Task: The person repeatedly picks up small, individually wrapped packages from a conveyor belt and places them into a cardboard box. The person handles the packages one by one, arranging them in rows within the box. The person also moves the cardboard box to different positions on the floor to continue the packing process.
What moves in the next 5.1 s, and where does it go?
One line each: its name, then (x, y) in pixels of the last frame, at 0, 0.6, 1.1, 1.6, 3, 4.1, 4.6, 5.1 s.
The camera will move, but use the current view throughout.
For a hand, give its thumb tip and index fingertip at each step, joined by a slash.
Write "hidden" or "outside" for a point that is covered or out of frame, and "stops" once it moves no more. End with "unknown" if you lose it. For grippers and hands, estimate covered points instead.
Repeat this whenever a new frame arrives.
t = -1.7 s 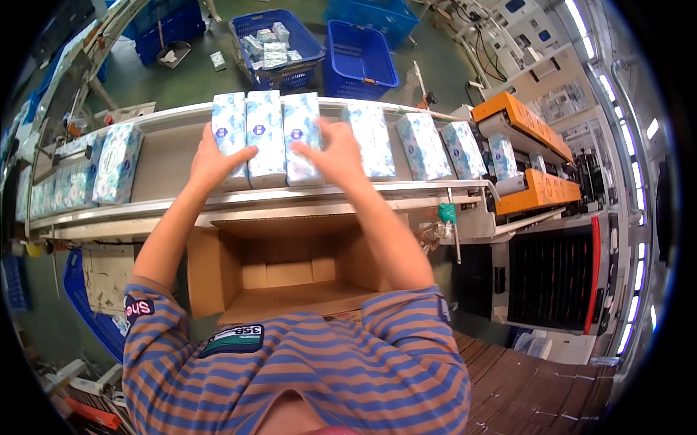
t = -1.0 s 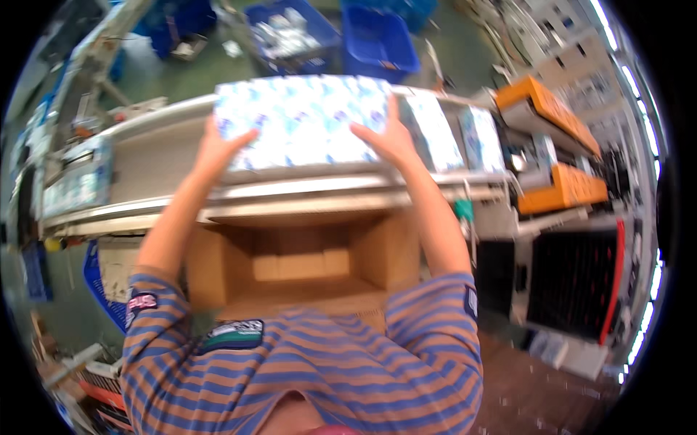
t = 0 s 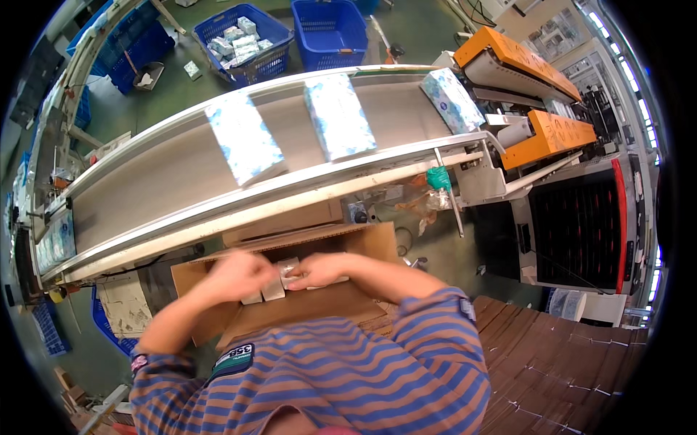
bunch of blue-white tissue packs: (278, 283) (338, 269) stops
bunch of blue-white tissue packs: (245, 136) (293, 97) (330, 111) (323, 118) (254, 136) (265, 131) (306, 309) (303, 270)
left hand: (273, 263)/(262, 263) (294, 122)/(248, 102) (320, 120)/(286, 88) (299, 127)/(270, 102) (231, 144)/(206, 130) (205, 142)/(193, 131) (248, 324)/(211, 280) (294, 295)/(285, 258)
right hand: (289, 281)/(291, 269) (297, 133)/(312, 99) (361, 125)/(369, 99) (488, 104)/(512, 104) (388, 130)/(425, 120) (313, 123)/(358, 83) (362, 300)/(384, 243) (323, 292)/(322, 253)

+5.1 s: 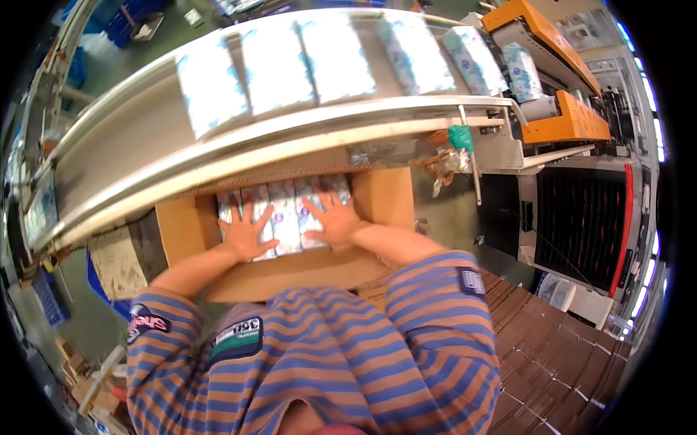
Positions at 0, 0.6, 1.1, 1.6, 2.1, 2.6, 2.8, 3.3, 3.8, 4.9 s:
bunch of blue-white tissue packs: (285, 215) (291, 199) (320, 182) stops
bunch of blue-white tissue packs: hidden (234, 81) (263, 63) (393, 45) (407, 50) (398, 43) (366, 50) (334, 48) (294, 56) (331, 224)
left hand: (277, 241)/(268, 203) (316, 222)/(312, 191) (262, 62)/(246, 39) (363, 53)/(328, 26) (381, 55)/(348, 31) (355, 52)/(325, 38) (319, 56)/(291, 46) (287, 54)/(258, 48) (242, 70)/(221, 66) (322, 197)/(308, 195)
right hand: (306, 238)/(306, 197) (304, 214)/(314, 194) (387, 85)/(404, 66) (394, 59)/(416, 45) (498, 69)/(517, 75) (418, 62)/(432, 48) (476, 44)/(487, 46) (401, 64)/(417, 57) (409, 59)/(404, 29) (354, 197)/(358, 192)

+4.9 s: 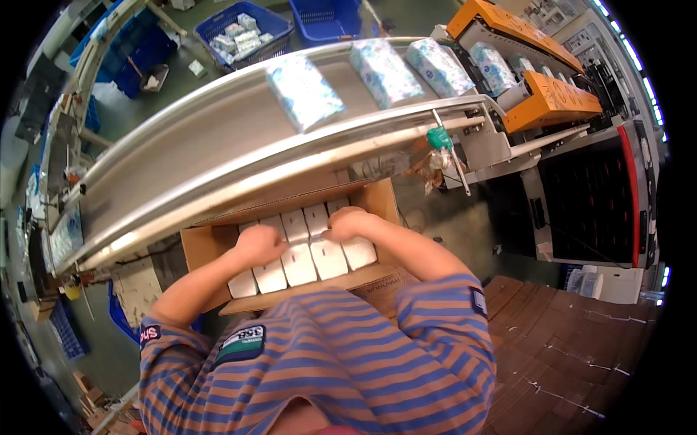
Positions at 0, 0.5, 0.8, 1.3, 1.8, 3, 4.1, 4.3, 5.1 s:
brown cardboard box: (294, 248) (294, 248) (294, 248) (294, 248) (294, 248) hidden (292, 232) (292, 224) (342, 224)
bunch of blue-white tissue packs: (305, 92) (285, 92) (322, 78) (366, 74) (315, 79) (281, 250) (296, 215) (296, 215) hidden
left hand: (287, 238)/(278, 237) (266, 103)/(258, 94) (314, 94)/(278, 75) (319, 81)/(291, 66) (247, 99)/(227, 94) (226, 292)/(170, 254) (220, 257)/(185, 226) (264, 251)/(250, 223) (258, 226)/(267, 205)
right hand: (324, 234)/(331, 229) (294, 105)/(326, 79) (349, 84)/(370, 75) (420, 57)/(439, 65) (307, 99)/(309, 98) (353, 263)/(391, 195) (371, 239)/(382, 209) (337, 253)/(345, 206) (397, 208)/(412, 202)

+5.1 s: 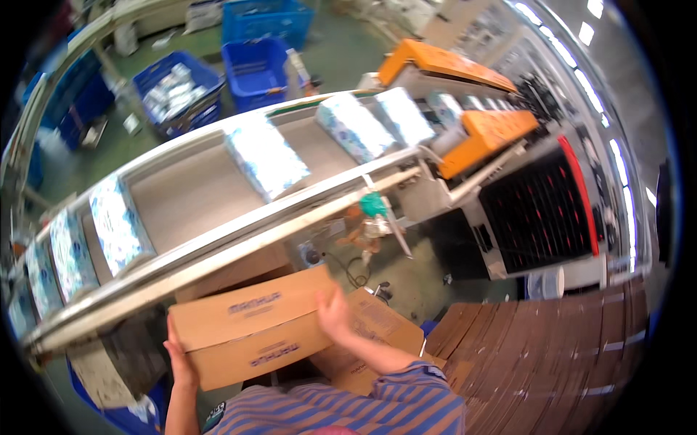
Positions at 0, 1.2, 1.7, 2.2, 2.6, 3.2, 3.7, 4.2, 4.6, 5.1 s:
brown cardboard box: (256, 326) outside hidden hidden hidden hidden hidden hidden hidden hidden
brown cardboard box: (370, 337) (370, 337) (370, 337) (370, 337) (370, 337) (370, 337) (370, 337) (370, 337) (370, 337) (403, 339)
left hand: (163, 343)/(172, 311) outside outside unknown
right hand: (318, 293)/(335, 281) outside unknown

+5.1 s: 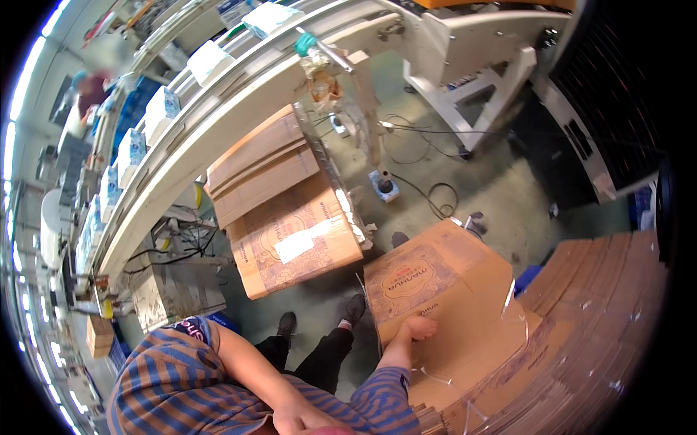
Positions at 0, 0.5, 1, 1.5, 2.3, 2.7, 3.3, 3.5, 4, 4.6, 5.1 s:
brown cardboard box: (446, 310) (443, 303) (439, 296) (500, 311) (166, 193) (184, 181) (187, 224) (196, 228) (317, 159) (302, 167) (324, 90)
left hand: outside outside outside (131, 399)/(139, 413) (141, 205)/(124, 194) (155, 224)/(142, 223) (145, 197)/(129, 173) (186, 273)/(175, 227) (228, 241)/(241, 240) (327, 169)/(312, 156) (365, 114)/(360, 76)
right hand: (420, 311)/(434, 324) (413, 313)/(435, 318) (418, 295)/(431, 301) (516, 397)/(542, 394) (186, 150)/(180, 127) (234, 113)/(228, 95) (214, 229)/(210, 198) (196, 256)/(183, 232) (437, 78)/(423, 86) (379, 80)/(382, 76) (399, 21)/outside

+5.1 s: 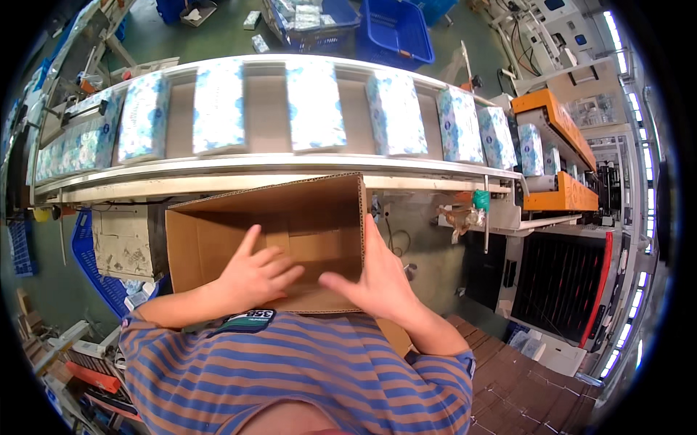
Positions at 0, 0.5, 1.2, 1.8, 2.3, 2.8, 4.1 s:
brown cardboard box: (270, 248) (352, 239) stops
bunch of blue-white tissue packs: hidden (376, 111) (440, 115) (461, 119) (452, 111) (352, 267) (406, 243)
bunch of blue-white tissue packs: hidden hidden hidden (550, 159) (550, 159) (550, 159) (472, 122)
left hand: (278, 290)/(291, 267) (315, 177)/(298, 128) (421, 121)/(387, 83) (421, 113)/(391, 82) (377, 92)/(343, 66) (331, 251)/(320, 261) (462, 124)/(442, 98)
right hand: (333, 270)/(373, 216) (451, 213)/(459, 204) (446, 130)/(468, 120) (485, 133)/(496, 134) (475, 126)/(512, 95) (361, 250)/(364, 250) (489, 138)/(497, 141)

